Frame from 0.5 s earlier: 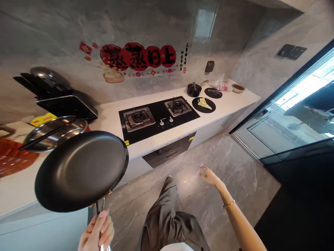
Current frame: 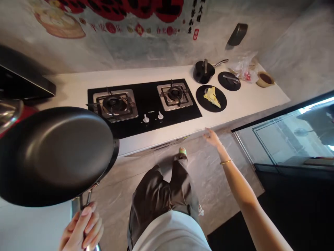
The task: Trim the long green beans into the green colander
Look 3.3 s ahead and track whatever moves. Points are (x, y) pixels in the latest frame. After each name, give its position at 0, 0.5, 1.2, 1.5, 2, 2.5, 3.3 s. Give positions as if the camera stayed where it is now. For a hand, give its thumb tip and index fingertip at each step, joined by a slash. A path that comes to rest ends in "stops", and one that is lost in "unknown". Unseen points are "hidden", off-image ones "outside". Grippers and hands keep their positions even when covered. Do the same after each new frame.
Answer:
black frying pan: (56, 156) (130, 111) (137, 111) (129, 122) (122, 130) (123, 131) (102, 154)
small pale yellow cloth: (211, 97) (210, 95) (190, 96) (191, 103) (185, 111) (170, 112) (137, 92)
left hand: (96, 209)/(98, 212) (171, 136)/(168, 148) (181, 124)/(179, 135) (176, 135)/(175, 143) (170, 139)/(170, 147) (167, 140)/(168, 147) (154, 158)/(158, 163)
right hand: (204, 135)/(204, 129) (208, 95)/(213, 87) (193, 96)/(189, 95) (189, 107)/(187, 103) (185, 114)/(181, 110) (171, 115)/(166, 114) (138, 98)/(135, 96)

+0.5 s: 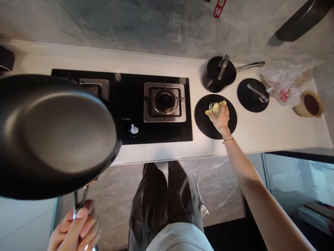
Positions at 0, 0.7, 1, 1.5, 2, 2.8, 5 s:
black frying pan: (56, 137) (58, 147) (41, 167) (31, 177) (45, 171) (14, 199) (159, 89)
small pale yellow cloth: (216, 111) (185, 108) (184, 118) (172, 127) (147, 128) (110, 87) (208, 139)
left hand: (93, 208)/(89, 221) (116, 192)/(118, 197) (105, 206)/(107, 211) (92, 211)/(97, 215) (89, 209)/(95, 213) (64, 229)/(77, 229) (202, 115)/(204, 114)
right hand: (211, 112)/(222, 103) (185, 113)/(183, 108) (177, 126)/(176, 118) (168, 135)/(165, 127) (145, 135)/(139, 130) (110, 97)/(109, 92) (195, 143)/(190, 134)

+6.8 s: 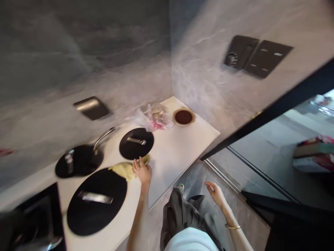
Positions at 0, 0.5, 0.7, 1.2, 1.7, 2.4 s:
left refrigerator door: hidden outside outside outside outside (323, 24)
right refrigerator door: hidden hidden outside outside outside (330, 17)
left hand: (147, 165)/(142, 159) (255, 166)/(263, 167) (280, 151)/(286, 152) (276, 115)/(272, 116) (278, 88)/(279, 87) (268, 87)/(271, 84)
right hand: (207, 185)/(204, 185) (255, 157)/(250, 160) (281, 154)/(274, 156) (295, 114)/(286, 117) (285, 89)/(284, 90) (267, 84)/(264, 86)

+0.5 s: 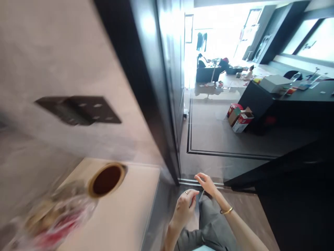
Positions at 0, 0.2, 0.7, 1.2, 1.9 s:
left refrigerator door: (168, 66) (168, 66) (168, 66) (168, 66) (146, 67)
left hand: (194, 198)/(201, 192) (206, 156)/(210, 153) (192, 119)/(191, 120) (185, 94)/(185, 93) (181, 94)/(182, 92)
right hand: (195, 177)/(195, 181) (212, 152)/(210, 156) (203, 110)/(201, 114) (191, 92)/(190, 93) (180, 93)/(179, 94)

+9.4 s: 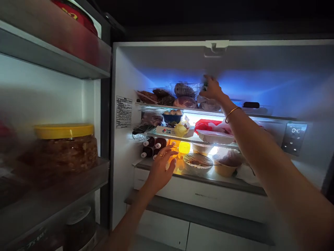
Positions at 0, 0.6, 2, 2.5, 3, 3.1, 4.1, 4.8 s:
zip bag of dark dried food: (163, 95) (163, 95) (161, 95) (156, 85) (148, 144) (144, 204) outside outside
left hand: (174, 159)/(179, 155) (167, 156)/(172, 152) (145, 178)/(151, 171) (135, 187)/(142, 179) (107, 198)/(139, 181) (111, 208)/(145, 195) outside outside
right hand: (200, 94)/(205, 77) (191, 93)/(189, 83) (162, 93)/(159, 81) (162, 75)/(161, 77) (134, 107)/(138, 115) (133, 168)/(138, 175) outside outside

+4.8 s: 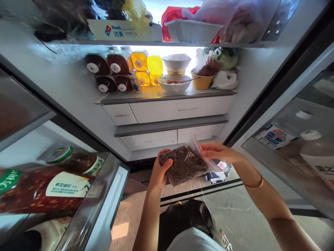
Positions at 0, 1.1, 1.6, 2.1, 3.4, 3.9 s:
zip bag of dark dried food: (188, 162) (182, 163) (176, 163) (174, 163) (179, 146) (179, 147)
left hand: (172, 159)/(168, 151) (182, 162)/(186, 167) (178, 165)/(178, 169) (177, 167)/(179, 169) (153, 139)/(152, 133) (177, 152)/(174, 147)

